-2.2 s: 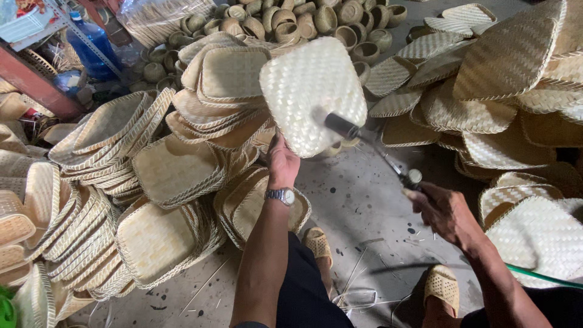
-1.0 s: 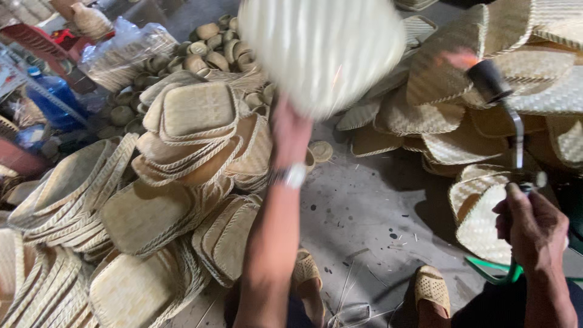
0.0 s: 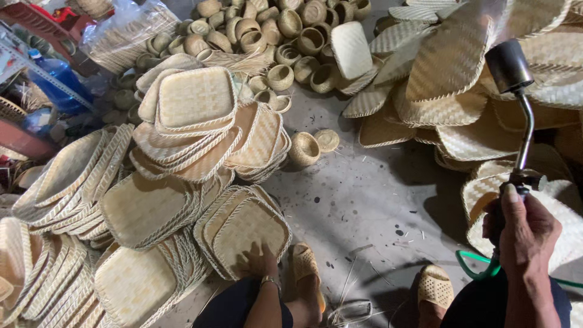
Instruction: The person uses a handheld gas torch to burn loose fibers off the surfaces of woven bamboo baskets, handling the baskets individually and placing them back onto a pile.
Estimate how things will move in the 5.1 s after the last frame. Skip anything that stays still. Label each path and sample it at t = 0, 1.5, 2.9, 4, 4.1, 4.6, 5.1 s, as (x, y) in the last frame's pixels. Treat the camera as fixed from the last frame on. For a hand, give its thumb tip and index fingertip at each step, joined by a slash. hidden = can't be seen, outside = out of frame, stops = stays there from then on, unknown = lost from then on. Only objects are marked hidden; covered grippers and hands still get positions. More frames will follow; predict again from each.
handheld gas torch: (527, 118) (387, 171) (385, 145) (380, 115) (374, 113) (364, 119) (374, 129)
square woven bamboo basket: (248, 237) (281, 116) (288, 118) (304, 134) (306, 135) (307, 143) (306, 145)
left hand: (263, 242)/(238, 250) (264, 162)/(261, 162) (260, 158)/(257, 152) (267, 158)/(267, 153) stops
right hand: (510, 189)/(494, 202) (417, 221)/(417, 219) (413, 189)/(425, 195) (405, 156)/(415, 166) (399, 154)/(408, 163) (394, 156)/(401, 166) (397, 163)/(408, 179)

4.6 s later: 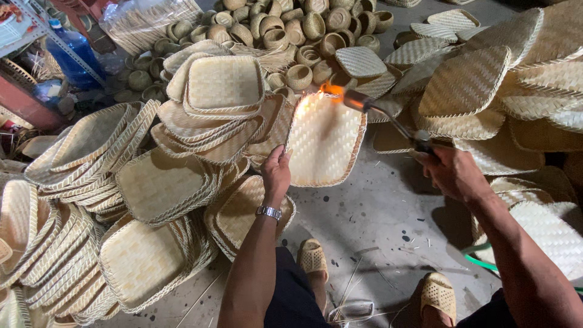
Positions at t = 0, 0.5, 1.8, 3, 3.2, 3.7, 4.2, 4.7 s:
handheld gas torch: (390, 118) (399, 128) (441, 143) (447, 123) (443, 125) (373, 172) (403, 163) (403, 160)
square woven bamboo basket: (325, 139) (324, 141) (334, 127) (381, 205) (378, 203) (331, 168) stops
left hand: (288, 153)/(284, 146) (285, 155)/(282, 147) (290, 156)/(290, 150) (320, 176)/(319, 168) (321, 177)/(314, 166) (305, 162)/(301, 159) (300, 163)/(296, 158) (296, 164)/(294, 157)
right hand: (417, 156)/(423, 166) (419, 163)/(428, 179) (425, 187)/(427, 197) (442, 182)/(446, 186) (438, 179)/(442, 185) (418, 212)/(416, 210) (424, 207)/(423, 202) (431, 204)/(435, 207)

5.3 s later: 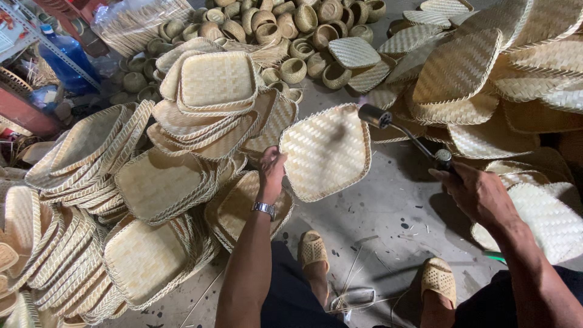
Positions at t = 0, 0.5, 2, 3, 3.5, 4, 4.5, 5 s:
handheld gas torch: (412, 138) (390, 138) (385, 175) (355, 176) (385, 149) (456, 135) (447, 147) (387, 164)
square woven bamboo basket: (325, 152) (326, 152) (313, 125) (319, 133) (322, 157) (345, 202) (347, 197) (320, 146)
left hand: (284, 154)/(283, 153) (285, 153)/(284, 151) (270, 150)/(269, 143) (274, 154)/(273, 148) (279, 155)/(281, 151) (359, 190)/(365, 180) (340, 180)/(338, 170) (290, 153)/(298, 152)
right hand: (439, 179)/(447, 182) (421, 175)/(422, 169) (422, 207)/(418, 206) (390, 209)/(385, 204) (423, 192)/(421, 190) (475, 183)/(476, 201) (463, 188)/(467, 202) (417, 201)/(423, 213)

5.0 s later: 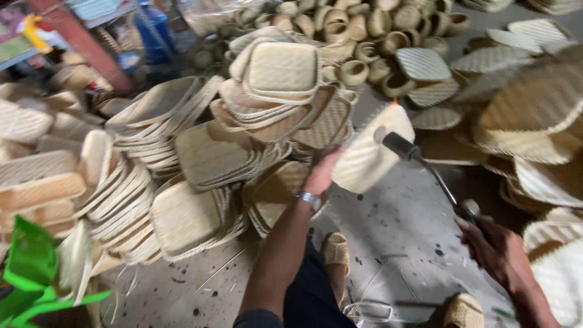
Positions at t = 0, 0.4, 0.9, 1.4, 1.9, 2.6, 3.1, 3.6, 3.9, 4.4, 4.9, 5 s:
handheld gas torch: (439, 180) (451, 163) (456, 166) (465, 162) (429, 153) (455, 138) (405, 157) (452, 140) (456, 140) (434, 166) (410, 131) (392, 157)
square woven bamboo basket: (372, 149) (364, 139) (365, 134) (366, 141) (367, 135) (363, 126) (357, 120) (350, 123) (350, 115) (345, 109) (356, 120) (351, 121)
left hand: (341, 150)/(348, 150) (327, 148)/(334, 144) (314, 143)/(321, 139) (319, 148)/(325, 141) (324, 147)/(329, 140) (312, 139)/(317, 134) (317, 138)/(322, 133) (300, 139)/(305, 134) (297, 135)/(303, 129) (297, 134)/(303, 127) (318, 138)/(322, 131) (312, 138)/(317, 130)
right hand: (466, 225)/(468, 239) (463, 205)/(466, 227) (467, 205)/(467, 230) (483, 199)/(484, 225) (454, 197)/(458, 221) (478, 180)/(481, 201) (442, 198)/(449, 218) (478, 180)/(475, 183) (482, 178)/(489, 197) (463, 209)/(469, 230) (445, 178)/(454, 196) (436, 196)/(439, 207)

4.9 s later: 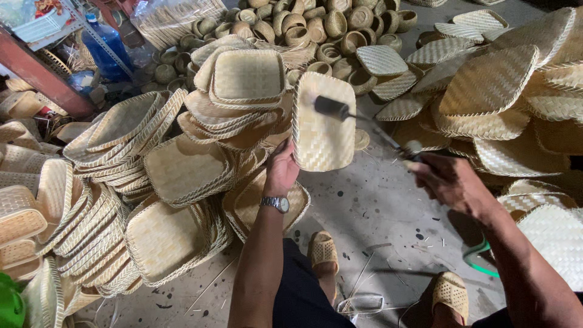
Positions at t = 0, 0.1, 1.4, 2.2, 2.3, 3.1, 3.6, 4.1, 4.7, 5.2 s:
handheld gas torch: (375, 128) (362, 154) outside (546, 124) (537, 124) (492, 142) (404, 177) (408, 176) (419, 147) (426, 129)
square woven bamboo basket: (324, 121) (319, 123) (565, 23) stops
square woven bamboo basket: (260, 202) (260, 202) (260, 202) (275, 196) (273, 197) (367, 173) (352, 95) (338, 96) (333, 105) (338, 110)
left hand: (289, 142)/(293, 135) (283, 143)/(288, 135) (411, 161)/(401, 142) (268, 235)/(270, 246) (268, 235)/(271, 246) (334, 211)/(324, 213) (308, 140)/(303, 137) (295, 139)/(291, 137) (292, 144)/(290, 140) (293, 143)/(291, 140)
right hand: (412, 170)/(422, 185) (406, 188)/(410, 198) outside (538, 185)/(528, 198) (531, 183)/(522, 197) (505, 192)/(502, 205) (442, 221)/(444, 206) (438, 212)/(440, 203) (447, 187)/(453, 182) (450, 164)/(458, 165)

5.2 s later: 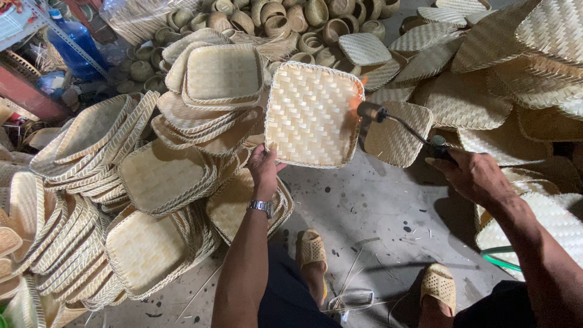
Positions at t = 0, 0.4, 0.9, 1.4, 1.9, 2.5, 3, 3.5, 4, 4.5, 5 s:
handheld gas torch: (408, 128) (409, 118) (406, 123) (370, 114) (445, 112) (452, 90) (412, 129) (408, 153) (387, 159) (365, 151) (407, 138)
square woven bamboo basket: (313, 115) (318, 122) (320, 130) (325, 147) (328, 127) (368, 127) (369, 195) (340, 175) (330, 158) (329, 155) (318, 145)
left hand: (273, 147)/(272, 143) (275, 148)/(275, 142) (278, 149)/(275, 141) (283, 151)/(280, 144) (283, 153)/(283, 152) (315, 159)/(305, 150) (324, 153)/(325, 143) (303, 157)/(301, 154) (294, 151)/(291, 147) (295, 151)/(292, 149) (277, 148)/(279, 141)
right hand: (433, 163)/(442, 163) (434, 158)/(445, 158) (432, 159)/(441, 167) (404, 148)/(410, 150) (430, 167)/(434, 180) (420, 163)/(429, 164) (431, 195)/(437, 188) (433, 190)/(434, 198) (422, 197)/(421, 199) (405, 189)/(403, 186) (430, 176)/(442, 188)

